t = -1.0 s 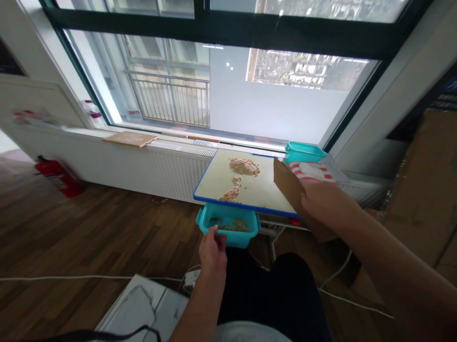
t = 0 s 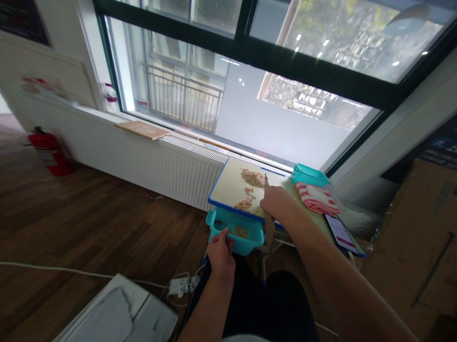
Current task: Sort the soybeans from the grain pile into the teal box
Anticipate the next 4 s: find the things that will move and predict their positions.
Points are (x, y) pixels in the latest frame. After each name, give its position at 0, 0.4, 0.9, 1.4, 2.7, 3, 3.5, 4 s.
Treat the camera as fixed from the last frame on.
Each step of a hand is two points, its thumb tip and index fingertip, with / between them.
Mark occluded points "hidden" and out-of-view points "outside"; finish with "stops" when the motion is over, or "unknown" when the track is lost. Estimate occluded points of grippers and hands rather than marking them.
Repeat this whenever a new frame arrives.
brown cardboard piece: (279, 194) (266, 186) (251, 177) (247, 191) (241, 205) (242, 206) (245, 211) (249, 215)
teal plastic box: (236, 231) (233, 229) (233, 229) (234, 230) (241, 235) (241, 234) (246, 236) (247, 236)
left hand: (227, 229)/(223, 238) (224, 228)/(220, 237) (224, 228)/(219, 239) (225, 228)/(221, 237) (229, 229)/(225, 233) (230, 230)/(226, 233) (234, 232)/(231, 235) (237, 233)/(233, 235)

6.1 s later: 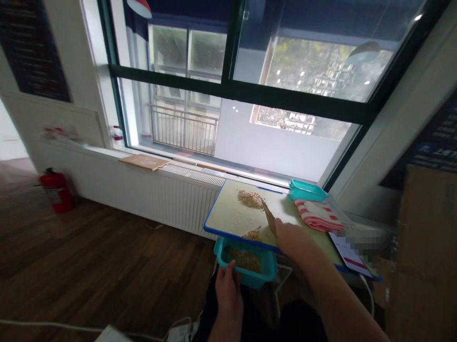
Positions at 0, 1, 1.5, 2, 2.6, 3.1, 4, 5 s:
brown cardboard piece: (271, 220) (254, 197) (229, 201) (232, 210) (248, 221) (254, 225) (263, 231) (275, 204)
teal plastic box: (246, 262) (245, 256) hidden hidden (254, 258) (257, 260) (263, 263) (257, 260)
right hand: (281, 230)/(278, 227) (277, 204)/(269, 198) (248, 195)/(238, 195) (247, 202)/(239, 205) (264, 205)/(255, 212) (268, 207)/(262, 215) (275, 211)/(270, 219) (283, 198)/(276, 198)

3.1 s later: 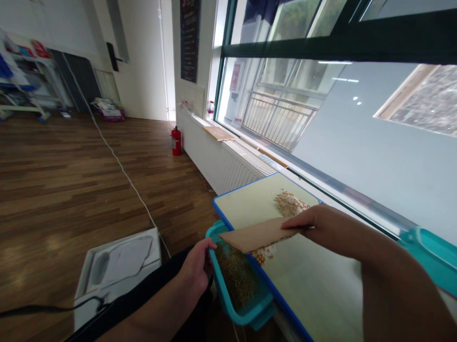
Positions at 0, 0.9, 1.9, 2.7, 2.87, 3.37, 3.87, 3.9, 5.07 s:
brown cardboard piece: (258, 235) (264, 253) (325, 235) (324, 236) (321, 236) (312, 237) (310, 242) (310, 243) (265, 254)
teal plastic box: (242, 283) (246, 294) (241, 283) (241, 282) (241, 283) (242, 284) (240, 284) (241, 285) (228, 283)
right hand: (300, 228)/(280, 232) (307, 241)/(288, 245) (350, 237)/(336, 228) (347, 241)/(332, 233) (341, 240)/(326, 233) (329, 251)/(317, 247) (327, 246)/(309, 237) (326, 247)/(308, 238) (291, 284)/(275, 267)

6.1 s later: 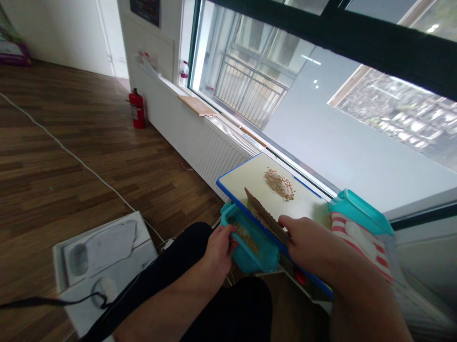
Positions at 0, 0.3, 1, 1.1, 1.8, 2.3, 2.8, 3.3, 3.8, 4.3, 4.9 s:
brown cardboard piece: (268, 219) (267, 219) (264, 217) (264, 217) (276, 220) (245, 187) (253, 212) (258, 219) (263, 218) (298, 224) (283, 225)
right hand: (291, 241)/(280, 234) (289, 242)/(277, 235) (288, 245)/(278, 241) (288, 245)/(279, 241) (300, 242)/(293, 236) (277, 198)/(264, 191) (290, 216)/(274, 208) (299, 223)/(280, 216) (309, 226)/(289, 218) (314, 230)/(313, 228) (297, 236)/(290, 226)

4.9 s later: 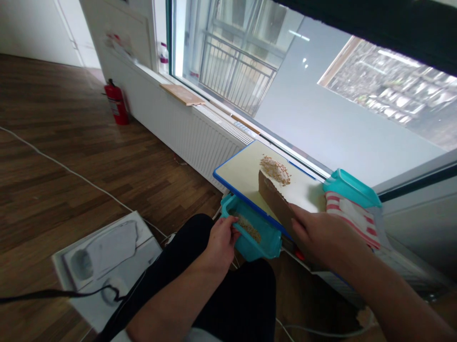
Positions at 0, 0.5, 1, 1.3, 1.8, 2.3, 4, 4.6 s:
brown cardboard piece: (282, 209) (278, 211) (295, 206) (287, 208) (286, 219) (291, 222) (307, 213) (307, 220)
teal plastic box: (251, 229) (250, 228) (249, 229) (249, 229) (248, 228) (248, 229) (212, 236) (236, 261)
yellow soybeans: (249, 228) (249, 228) (249, 228) (249, 228) (249, 228) (249, 228) (213, 241) (234, 274)
left hand: (236, 219)/(232, 220) (237, 219)/(231, 220) (235, 219)/(230, 221) (234, 218)/(229, 219) (234, 218)/(229, 221) (235, 218)/(229, 221) (179, 217)/(174, 214) (204, 217)/(192, 232)
right hand: (296, 219)/(288, 209) (289, 215)/(281, 209) (309, 209)/(306, 207) (308, 217)/(303, 210) (323, 242)/(309, 227) (329, 246)/(317, 231) (320, 220)/(317, 221) (299, 256)/(288, 236)

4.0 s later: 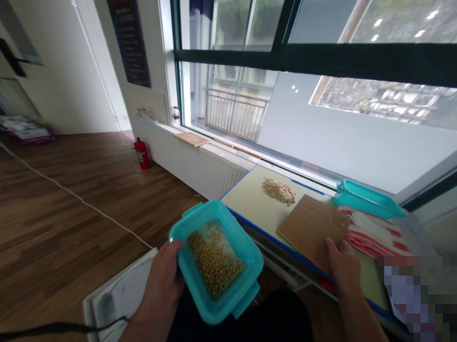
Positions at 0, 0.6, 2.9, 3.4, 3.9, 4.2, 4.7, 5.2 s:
teal plastic box: (216, 259) (237, 282) (337, 183) (327, 181) (323, 178) (316, 176) (325, 181) (329, 179)
teal plastic box: (366, 201) (366, 201) (382, 194) (429, 213) (423, 198) (374, 242) (354, 259) (354, 257)
yellow soybeans: (214, 261) (231, 288) (335, 187) (327, 183) (323, 181) (314, 179) (319, 184) (324, 183)
left hand: (188, 244)/(184, 242) (208, 242)/(199, 257) (327, 186)/(329, 184) (317, 183)/(318, 182) (313, 181)/(314, 180) (310, 181)/(310, 179) (317, 182)/(317, 182) (331, 189)/(307, 181)
right hand: (327, 237)/(327, 238) (303, 276)/(292, 257) (414, 204)/(421, 207) outside outside (430, 263)/(427, 254) (413, 261)/(411, 264) (345, 187)/(344, 190)

